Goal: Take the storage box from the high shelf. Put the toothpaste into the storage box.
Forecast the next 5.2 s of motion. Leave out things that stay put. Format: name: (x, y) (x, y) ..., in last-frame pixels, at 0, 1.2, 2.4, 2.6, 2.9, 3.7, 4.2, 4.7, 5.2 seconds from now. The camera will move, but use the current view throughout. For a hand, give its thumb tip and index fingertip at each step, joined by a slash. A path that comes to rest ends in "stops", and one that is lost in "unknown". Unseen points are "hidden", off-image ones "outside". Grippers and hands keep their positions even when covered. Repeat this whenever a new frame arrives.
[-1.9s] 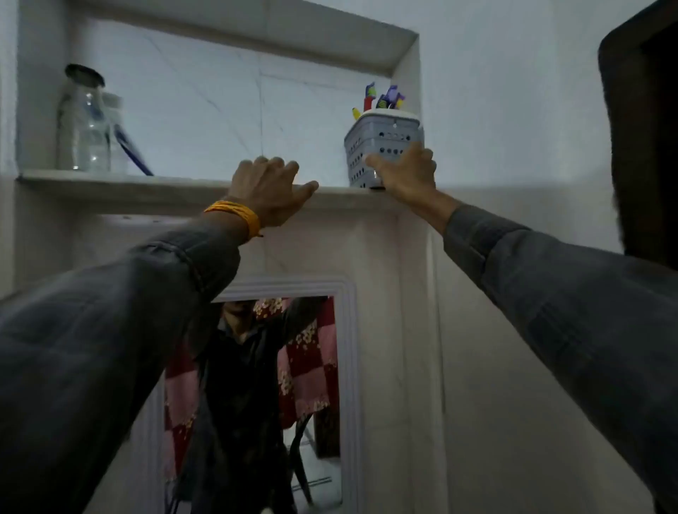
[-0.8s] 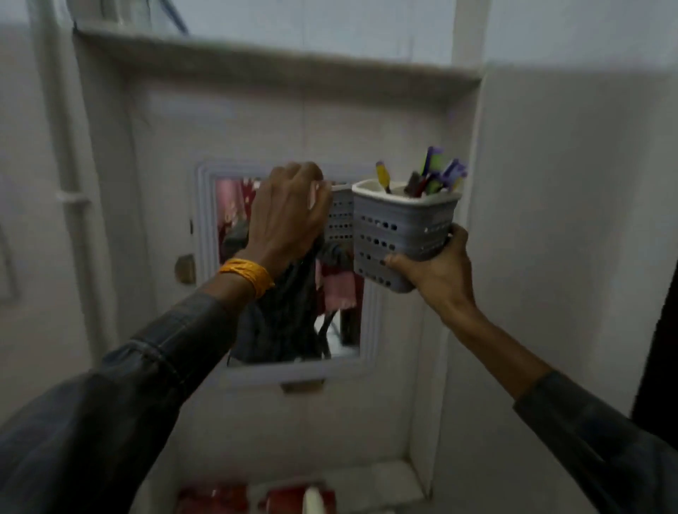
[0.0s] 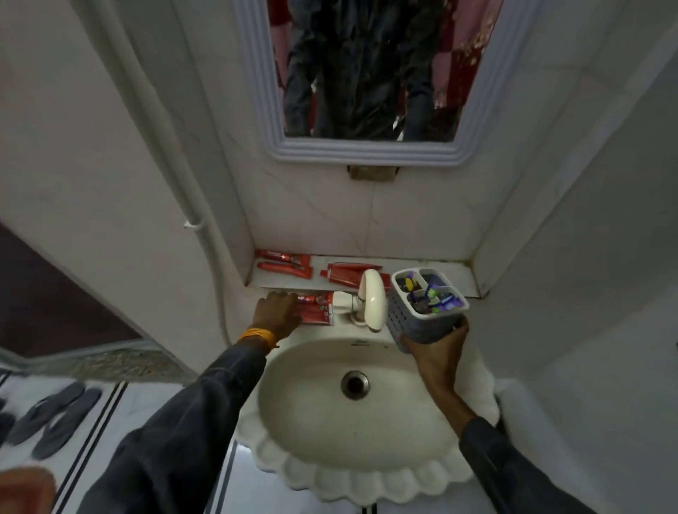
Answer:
wide red toothpaste tube: (311, 315) (435, 256) (438, 290) stops
small red toothpaste tube: (314, 299) (314, 299) (314, 299) (309, 281) (296, 217) hidden hidden hidden hidden
large orange-red toothpaste tube: (350, 278) (350, 278) (350, 278) (350, 278) (350, 278) (350, 278) (350, 278) (360, 272) (388, 217)
left hand: (299, 315)/(293, 304) (442, 264)/(431, 251) (306, 286)/(298, 283) (303, 308)/(303, 300) (315, 261)/(306, 258) (435, 277)/(431, 270) (331, 262)/(333, 258) (357, 290)/(347, 273) (409, 252)/(399, 245)
right hand: (396, 342)/(452, 313) (390, 334)/(439, 310) stops

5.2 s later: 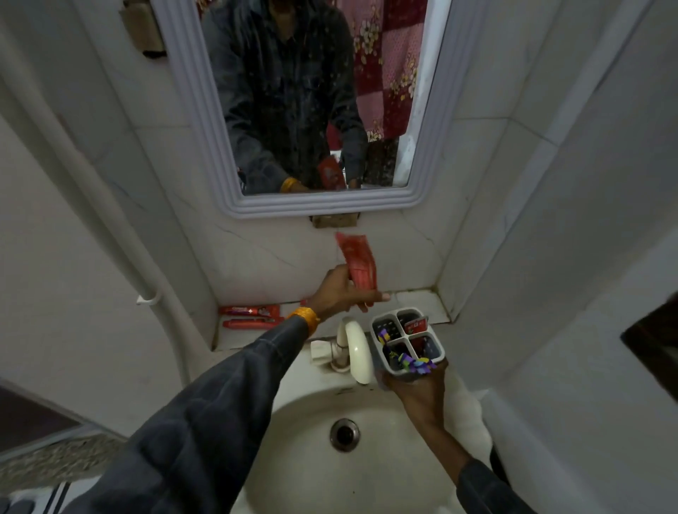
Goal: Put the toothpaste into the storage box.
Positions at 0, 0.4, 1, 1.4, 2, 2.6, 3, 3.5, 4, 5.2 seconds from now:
large orange-red toothpaste tube: (359, 265) (393, 281) (385, 327) (385, 327) (385, 327) (385, 327) (385, 327) (385, 327) hidden hidden
slim orange-red toothpaste tube: (330, 311) (330, 311) (330, 311) (331, 297) (346, 285) hidden hidden hidden hidden hidden
small orange-red toothpaste tube: (252, 323) (252, 323) (252, 323) (252, 323) (252, 323) (252, 323) (289, 303) (348, 270) (426, 331) hidden
small red labeled toothpaste tube: (249, 311) (249, 311) (249, 311) (249, 311) (249, 311) (249, 311) (249, 311) (249, 311) (249, 311) (363, 279)
left hand: (384, 296)/(373, 288) (390, 302)/(388, 290) (356, 285)/(351, 296) (320, 311)/(318, 297) (363, 304)/(353, 295) (376, 304)/(368, 301) unknown
right hand: (376, 379)/(414, 344) (378, 376)/(418, 343) (379, 381)/(420, 346) (380, 385)/(417, 348) (380, 386)/(416, 346) (379, 382)/(413, 346) (380, 386)/(415, 350) (380, 387)/(412, 349) (382, 366)/(414, 351) (381, 389)/(406, 348)

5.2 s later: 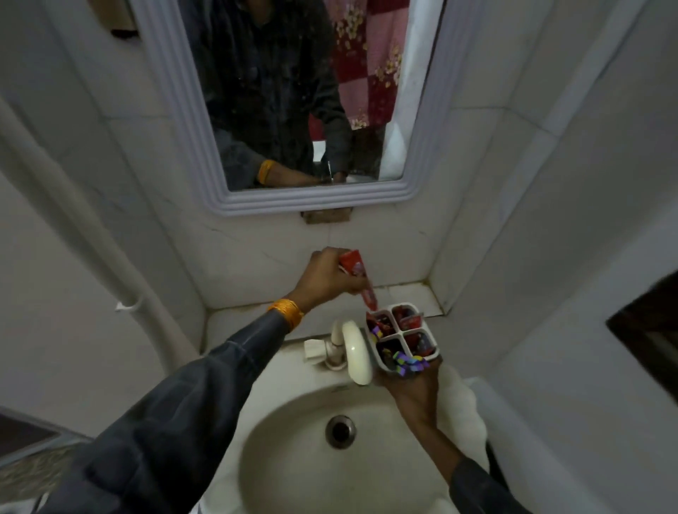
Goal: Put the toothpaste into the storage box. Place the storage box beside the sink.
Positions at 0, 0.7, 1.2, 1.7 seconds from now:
gray perforated storage box: (402, 341) (400, 344) (425, 285) (419, 283)
small red labeled toothpaste tube: (359, 278) (419, 318) hidden hidden
left hand: (367, 285)/(359, 280) (403, 311)/(403, 310) (347, 275)/(336, 256) (369, 282)/(360, 259)
right hand: (377, 386)/(401, 343) (370, 372)/(408, 343) (403, 301)/(445, 285) (396, 307)/(439, 291)

